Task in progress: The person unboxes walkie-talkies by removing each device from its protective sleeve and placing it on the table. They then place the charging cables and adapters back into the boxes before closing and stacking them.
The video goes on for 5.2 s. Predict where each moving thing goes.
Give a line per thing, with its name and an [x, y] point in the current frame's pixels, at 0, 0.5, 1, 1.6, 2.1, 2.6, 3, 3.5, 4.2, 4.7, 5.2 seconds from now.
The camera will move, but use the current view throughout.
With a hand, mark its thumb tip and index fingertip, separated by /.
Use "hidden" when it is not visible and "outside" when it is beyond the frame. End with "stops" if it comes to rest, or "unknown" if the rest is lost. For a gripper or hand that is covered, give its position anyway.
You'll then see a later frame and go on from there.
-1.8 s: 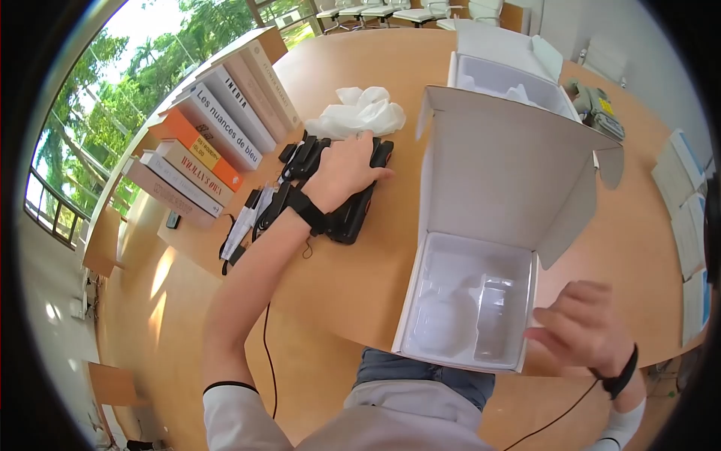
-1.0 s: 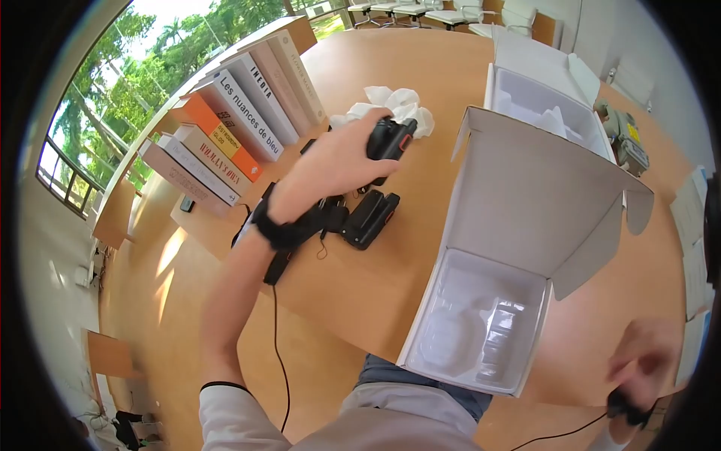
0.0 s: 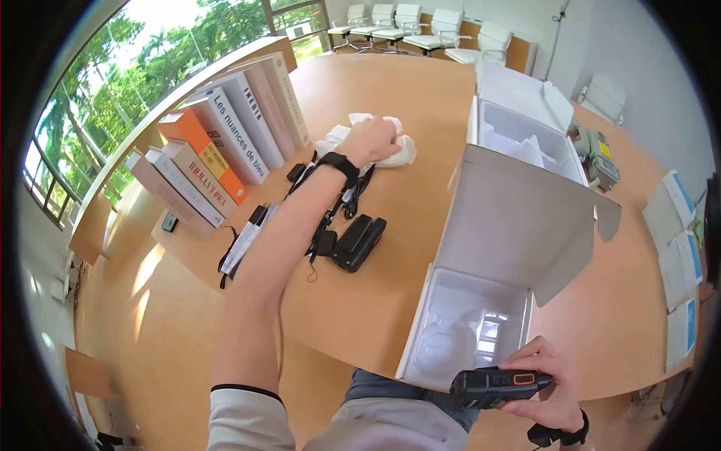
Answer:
black walkie-talkie: [498, 387] [452, 369] [444, 368] [446, 367] [436, 358] [442, 351] [464, 349] [481, 363] [513, 355] [502, 339] [498, 339]
white protective sleeve: [383, 138] [381, 253] [396, 312] [407, 310] [392, 332] [414, 330] [447, 357] [489, 358] [525, 346] [505, 331] [500, 326]
left hand: [398, 146]/[388, 146] [375, 278]/[371, 246] [381, 353]/[391, 345] [387, 368]/[398, 364] [402, 382]/[415, 382] [411, 384]/[427, 377] [444, 384]/[487, 307] [464, 394]/[479, 339] [462, 401]/[495, 315] [452, 386]/[497, 366] [451, 382]/[491, 355]
right hand: [495, 412]/[502, 369] [455, 402]/[454, 354] [448, 395]/[450, 353] [438, 398]/[452, 354] [424, 392]/[448, 353] [434, 394]/[465, 353] [468, 397]/[519, 334] [516, 332]/[538, 327] [540, 328]/[548, 326] [517, 312]/[521, 301] [511, 340]/[505, 304]

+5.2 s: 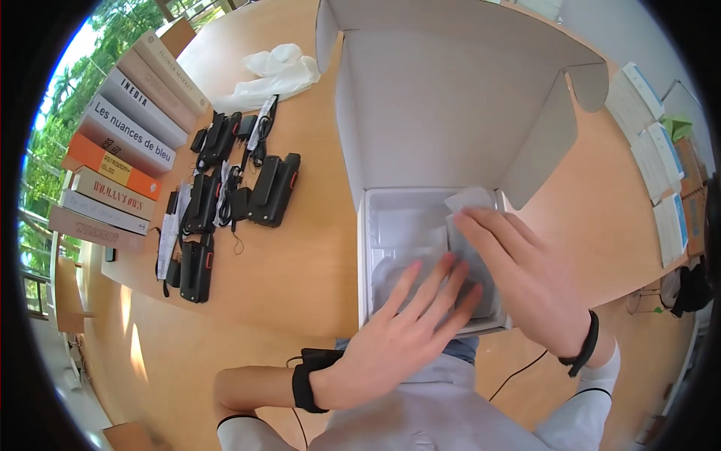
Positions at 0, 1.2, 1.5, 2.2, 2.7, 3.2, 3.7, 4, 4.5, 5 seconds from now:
white protective sleeve: [472, 248] [486, 256] stops
black charger with cable and white packet: [258, 130] [263, 128] [261, 128] [291, 254] [415, 252] [406, 280] [410, 269] stops
black wrist strap: hidden hidden hidden hidden hidden hidden [255, 149] [230, 143] [399, 248] [458, 185]
left hand: [430, 329]/[471, 286] [271, 136]/[252, 117] [268, 134]/[255, 115] [334, 320]/[330, 210] [412, 274]/[401, 233] [233, 190]/[223, 171] [259, 157]/[252, 150] [235, 128]/[227, 121] [397, 222]/[392, 204] [424, 196]/[450, 175]
right hand: [491, 265]/[471, 218] [500, 293]/[491, 276] [503, 292]/[494, 276] [501, 301]/[490, 284] [469, 296]/[446, 269] [439, 298]/[416, 258] [475, 312]/[453, 290] [484, 310]/[467, 290] [499, 307]/[485, 286] [492, 324]/[484, 304]

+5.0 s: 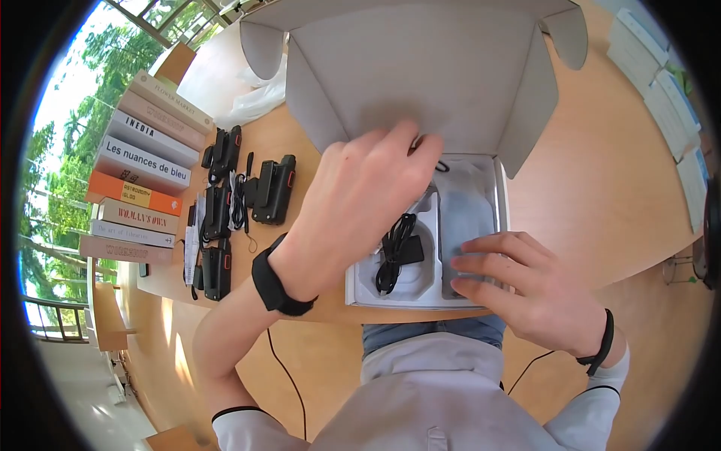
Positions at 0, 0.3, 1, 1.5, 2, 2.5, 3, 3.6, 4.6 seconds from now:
white cardboard box with blue lid: [428, 212] [428, 212] [435, 227] [429, 240] [425, 238] [493, 235] [557, 177] [545, 129] [560, 119]
white cardboard box with blue lid: [416, 25] [416, 25] [416, 25] [416, 25] [416, 25] [416, 25] [416, 25] [406, 1] [438, 211]
black wrist strap: [428, 160] [431, 176] hidden hidden hidden hidden hidden hidden hidden
left hand: [394, 176]/[417, 151] [399, 192]/[414, 170] [358, 230]/[352, 165] [322, 292]/[354, 243] [350, 326]/[345, 266] [411, 323]/[435, 265] [380, 82]/[405, 6] [356, 55]/[367, 0] [390, 326]/[394, 319]
right hand: [485, 305]/[472, 283] [496, 295]/[489, 279] [519, 236]/[521, 165] [495, 331]/[506, 268] [493, 325]/[499, 268] [526, 313]/[539, 254] [602, 249]/[602, 188] [589, 193]/[585, 137] [484, 328]/[493, 315]

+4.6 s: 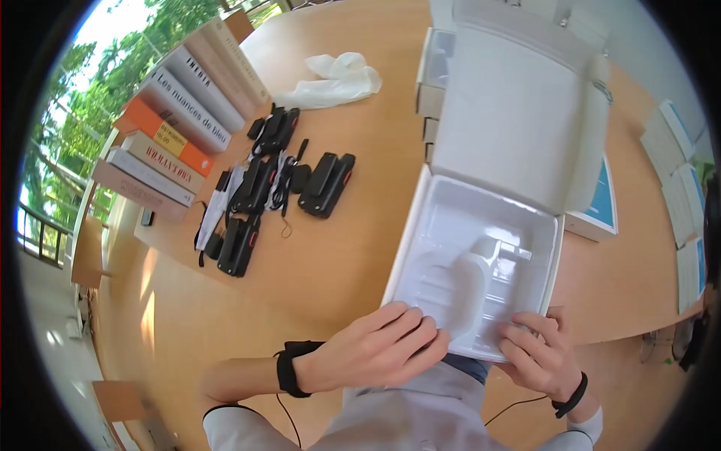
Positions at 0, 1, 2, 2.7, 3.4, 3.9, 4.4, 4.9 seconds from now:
white cardboard box with blue lid: [482, 246] [484, 230] stops
black walkie-talkie: [327, 185] [370, 212] [519, 322] [467, 316] [485, 298] [484, 290] [457, 297] [445, 302]
white protective sleeve: [336, 65] [336, 65] [317, 51] [406, 229] [423, 223] [394, 249] [386, 235] [387, 232]
left hand: [422, 339]/[430, 333] [372, 254]/[373, 168] [308, 43]/[312, 44] [415, 307]/[420, 265] [409, 291]/[429, 277] [421, 301]/[434, 291] [411, 303]/[391, 275] [392, 296]/[382, 272]
right hand: [497, 357]/[509, 346] [487, 357]/[498, 328] [511, 351]/[519, 299] [469, 335]/[464, 294] [463, 318]/[493, 271] [464, 318]/[494, 270] [453, 326]/[469, 292] [447, 332]/[450, 300]

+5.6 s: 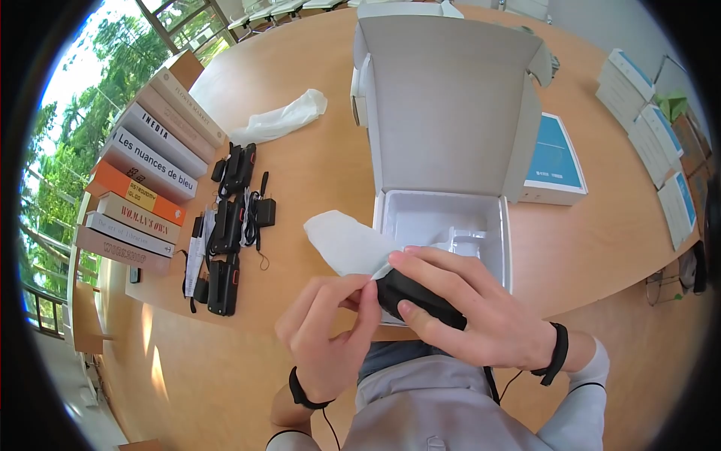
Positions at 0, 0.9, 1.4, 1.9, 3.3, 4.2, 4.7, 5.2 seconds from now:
black walkie-talkie: [415, 300] [427, 293] [428, 278] [472, 265] [465, 311] [488, 268] [477, 261] [471, 271]
white protective sleeve: [349, 245] [363, 219] [348, 250] [431, 249] [485, 309] [496, 255] [476, 244] [461, 258]
left hand: [368, 286]/[364, 275] [393, 296]/[364, 276] [426, 318]/[419, 308] [422, 294]/[464, 232] [469, 337]/[466, 273] [438, 340]/[469, 272] [453, 330]/[484, 281] [451, 329]/[480, 282]
right hand: [418, 318]/[427, 311] [425, 315]/[421, 285] [417, 309]/[437, 267] [458, 307]/[481, 231] [501, 267]/[491, 264] [519, 220]/[497, 212] [511, 250]/[497, 212] [494, 250]/[463, 229]

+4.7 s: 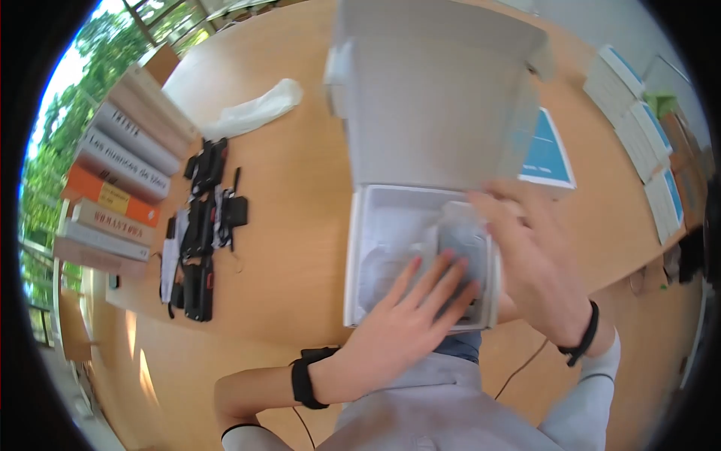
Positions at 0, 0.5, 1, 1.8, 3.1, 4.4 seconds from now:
black walkie-talkie: [462, 262] [455, 271] [457, 288] stops
white protective sleeve: [462, 246] [445, 259] [457, 279] stops
black charger with cable and strap: [230, 213] [230, 213] [230, 213] [245, 206] [411, 259] [408, 285]
left hand: [438, 332]/[469, 281] [435, 332]/[466, 284] [192, 149]/[179, 141] [255, 212]/[226, 180] [401, 279]/[385, 234] [388, 286]/[392, 274]
right hand: [499, 251]/[485, 212] [479, 248]/[447, 226] [490, 264]/[460, 239] [492, 295]/[474, 278] [433, 276]/[421, 245] [444, 293]/[418, 284]

